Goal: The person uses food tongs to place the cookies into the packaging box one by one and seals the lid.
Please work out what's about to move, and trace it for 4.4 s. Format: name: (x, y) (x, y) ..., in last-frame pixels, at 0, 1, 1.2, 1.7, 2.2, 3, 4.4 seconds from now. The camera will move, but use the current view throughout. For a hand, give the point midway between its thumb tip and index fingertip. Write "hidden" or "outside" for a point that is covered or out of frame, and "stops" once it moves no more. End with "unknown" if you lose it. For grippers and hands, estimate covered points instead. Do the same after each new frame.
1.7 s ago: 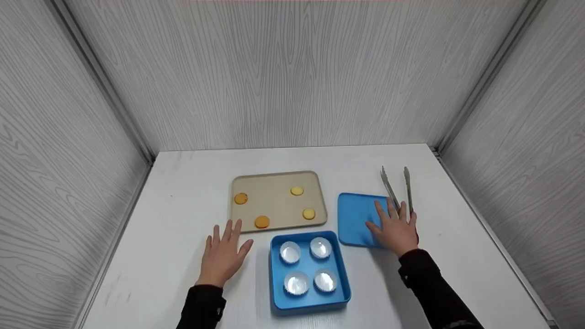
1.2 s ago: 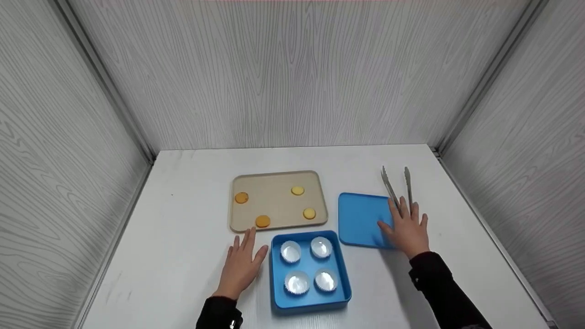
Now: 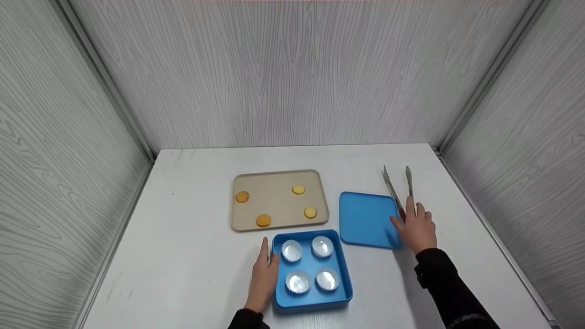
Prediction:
metal tongs with red handles: (402, 196) (402, 196) (403, 197) (403, 196) (402, 196) (365, 185) (328, 204)
right hand: (397, 203) (406, 210) (408, 212) (406, 215) (408, 213) (376, 200) (343, 214)

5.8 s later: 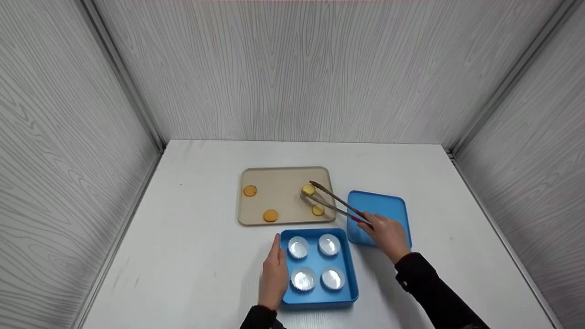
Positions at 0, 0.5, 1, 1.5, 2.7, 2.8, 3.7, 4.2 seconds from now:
metal tongs with red handles: (340, 207) (349, 213) (357, 225) (369, 244) (373, 261) stops
small round yellow cookie: (308, 189) (314, 192) (318, 201) (327, 220) (327, 241) (329, 243) stops
right hand: (356, 217) (368, 225) (382, 240) (397, 262) (398, 274) stops

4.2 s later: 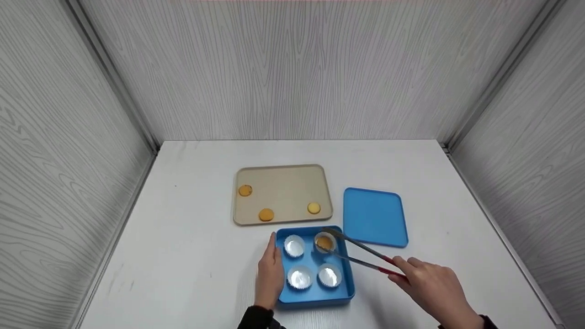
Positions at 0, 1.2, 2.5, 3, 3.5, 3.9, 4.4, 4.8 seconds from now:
metal tongs with red handles: (366, 256) (363, 241) (348, 219) stops
right hand: (389, 269) (389, 256) (366, 231) stops

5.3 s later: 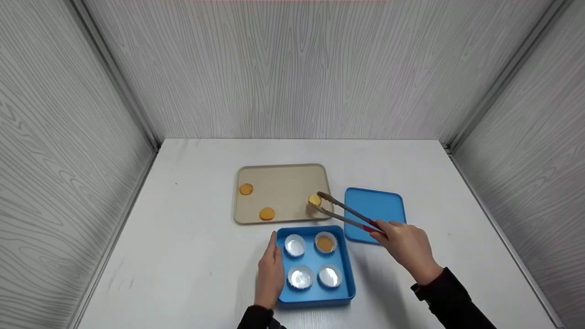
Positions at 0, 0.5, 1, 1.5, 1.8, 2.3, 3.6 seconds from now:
metal tongs with red handles: (350, 217) (351, 217) (351, 223) (352, 234) (352, 240) (352, 250) (342, 259)
small round yellow cookie: (314, 200) (313, 198) (309, 201) (305, 211) (304, 216) (303, 227) (295, 242)
right hand: (370, 228) (374, 233) (375, 238) (376, 248) (376, 253) (376, 264) (362, 271)

